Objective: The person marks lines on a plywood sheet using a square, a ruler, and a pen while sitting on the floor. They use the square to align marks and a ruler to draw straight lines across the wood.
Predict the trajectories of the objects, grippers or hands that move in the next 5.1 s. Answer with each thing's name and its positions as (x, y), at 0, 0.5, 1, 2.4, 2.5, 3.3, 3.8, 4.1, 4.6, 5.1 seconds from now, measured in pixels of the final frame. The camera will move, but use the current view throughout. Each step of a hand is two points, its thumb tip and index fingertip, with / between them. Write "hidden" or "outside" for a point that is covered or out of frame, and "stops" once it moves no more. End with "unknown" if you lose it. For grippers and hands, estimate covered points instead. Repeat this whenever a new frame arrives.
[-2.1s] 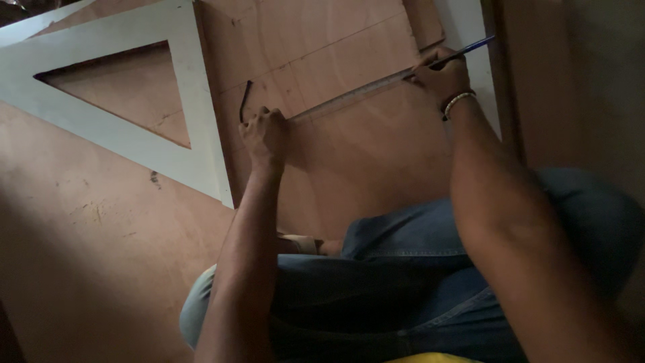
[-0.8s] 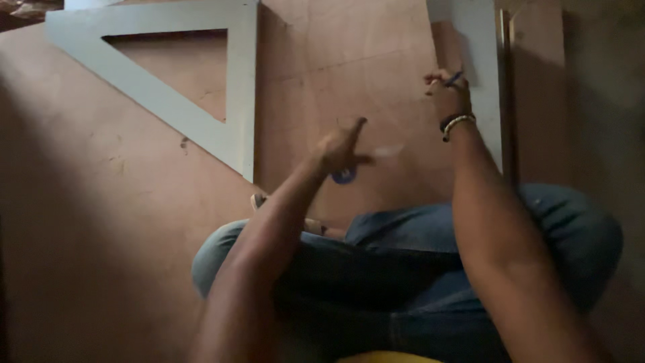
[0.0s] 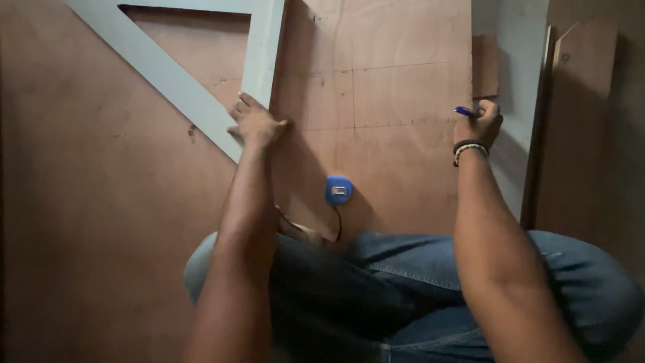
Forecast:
blue tape measure: (339, 191) (339, 191) (371, 151) (312, 59) (311, 57) (311, 58) (311, 58) (310, 58) (313, 59) (315, 60)
pen with blue cap: (467, 112) (456, 112) (431, 113) (499, 40) (451, 34) (401, 49) (403, 49) (417, 48) stops
left hand: (290, 120)/(239, 89) (280, 123)/(259, 97) (368, 168)/(379, 144) (316, 51)/(316, 54) (316, 51)/(317, 55) (314, 49)/(313, 53) (315, 50)/(313, 53) (312, 51)/(311, 56) (314, 54)/(314, 58) (319, 57)/(315, 56)
right hand: (463, 109)/(482, 104) (468, 103)/(480, 94) (412, 107)/(408, 111) (459, 24)/(459, 25) (420, 33)/(420, 34) (370, 49)/(373, 47) (370, 51)/(375, 50) (392, 49)/(394, 45) stops

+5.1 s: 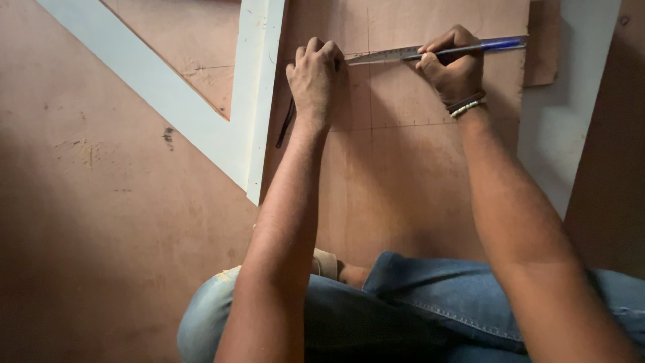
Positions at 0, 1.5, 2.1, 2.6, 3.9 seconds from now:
pen with blue cap: (466, 49) (481, 51) (489, 54) (491, 58) (509, 61)
right hand: (426, 52)/(434, 48) (446, 54)/(452, 53) (459, 51)/(466, 51) (460, 53)/(468, 54) (479, 52)/(486, 55)

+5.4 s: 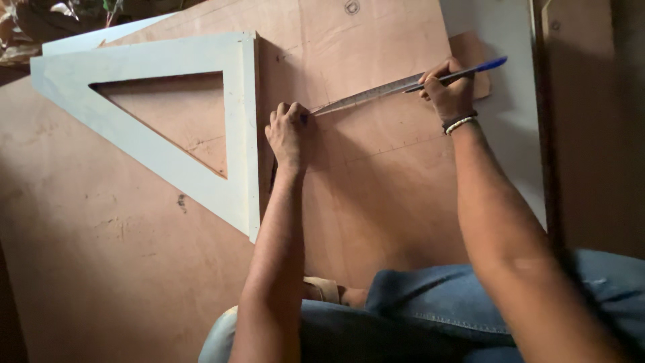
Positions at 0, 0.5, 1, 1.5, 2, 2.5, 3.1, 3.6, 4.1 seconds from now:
pen with blue cap: (457, 76) (460, 76) (457, 77) (456, 78) (470, 77) (469, 78) (467, 78) (480, 79) (482, 74)
right hand: (426, 77)/(431, 78) (428, 80)/(436, 78) (426, 81)/(434, 79) (426, 81)/(433, 80) (440, 76)/(446, 76) (439, 74)/(445, 77) (438, 75)/(444, 78) (453, 69)/(455, 73) (451, 69)/(457, 72)

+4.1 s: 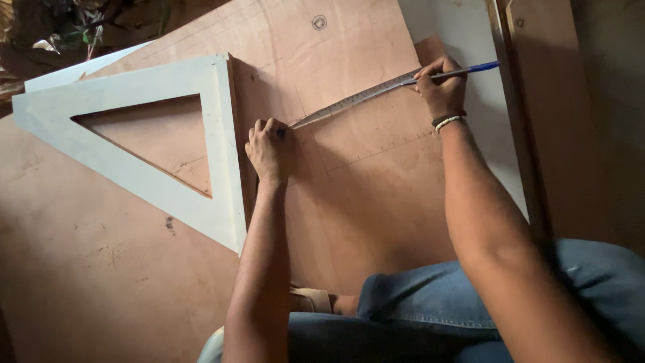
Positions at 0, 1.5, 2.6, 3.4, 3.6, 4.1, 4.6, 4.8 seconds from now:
blue tape measure: (280, 133) (280, 132) (280, 134) (279, 135) (278, 134) (279, 134) (283, 137) (318, 165)
pen with blue cap: (451, 74) (450, 75) (470, 71) (462, 79) (461, 79) (459, 81) (527, 60) (589, 32)
left hand: (284, 129)/(283, 129) (285, 128)/(283, 130) (284, 130)/(284, 130) (284, 131)/(282, 131) (283, 131)/(282, 131) (282, 131)/(281, 132) (287, 126)/(284, 124) (318, 142)/(317, 142)
right hand: (421, 72)/(427, 74) (419, 72)/(425, 76) (443, 68)/(442, 73) (431, 70)/(435, 77) (429, 73)/(434, 77) (428, 74)/(433, 80) (502, 35)/(500, 44) outside/(550, 6)

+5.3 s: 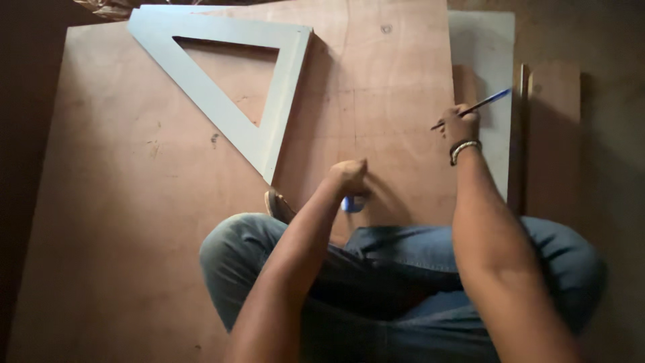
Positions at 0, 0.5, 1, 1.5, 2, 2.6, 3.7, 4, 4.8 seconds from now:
large white triangular set square: (204, 94) (209, 94) (209, 94) (254, 86) (246, 100) (252, 93) (260, 84) (261, 83) (237, 77)
blue tape measure: (352, 201) (371, 195) stops
pen with blue cap: (472, 109) (328, 171) (370, 148) (351, 148) (369, 138) (385, 123) (362, 143) (364, 144) (367, 137)
left hand: (380, 177)/(366, 163) (304, 125)/(264, 102) (278, 143)/(267, 124) (269, 170)/(278, 140) (263, 170)/(274, 141) (288, 172)/(293, 139) (289, 171)/(297, 137) (289, 172)/(296, 136) (262, 162)/(268, 130)
right hand: (450, 109)/(449, 112) (344, 187)/(338, 185) (373, 168)/(381, 170) (349, 161)/(361, 159) (365, 157)/(368, 159) (380, 138)/(380, 143) (363, 161)/(367, 163) (362, 164)/(367, 164) (365, 155)/(366, 160)

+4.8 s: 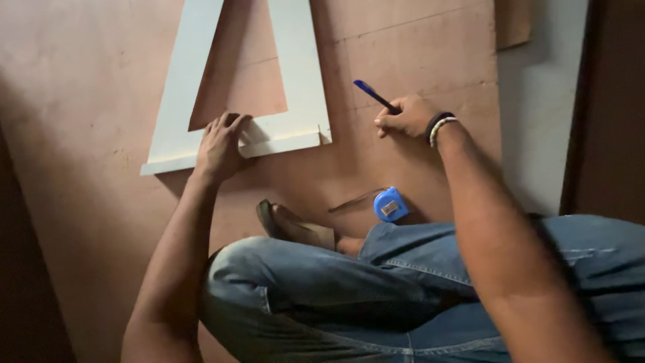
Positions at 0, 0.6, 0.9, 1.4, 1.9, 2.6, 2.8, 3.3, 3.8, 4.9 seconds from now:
large white triangular set square: (193, 45) (192, 51) (193, 49) (167, 55) (203, 87) (215, 87) (217, 79) (220, 89) (217, 91) (231, 101)
pen with blue cap: (377, 97) (378, 98) (377, 99) (392, 81) (399, 67) (386, 80) (342, 110) (349, 107) (343, 108) (354, 98)
left hand: (253, 159)/(249, 118) (256, 157)/(249, 117) (260, 158)/(250, 120) (320, 50)/(275, 58) (312, 63)/(298, 93) (311, 85)/(293, 90) (294, 134)/(286, 85) (283, 130)/(285, 93) (274, 131)/(281, 94) (279, 124)/(282, 87)
right hand: (377, 123)/(380, 127) (381, 123)/(383, 127) (379, 123)/(382, 127) (385, 106)/(390, 115) (390, 85)/(391, 92) (383, 96)/(391, 106) (335, 150)/(359, 114) (348, 144)/(362, 114) (337, 145)/(359, 108) (347, 134)/(368, 110)

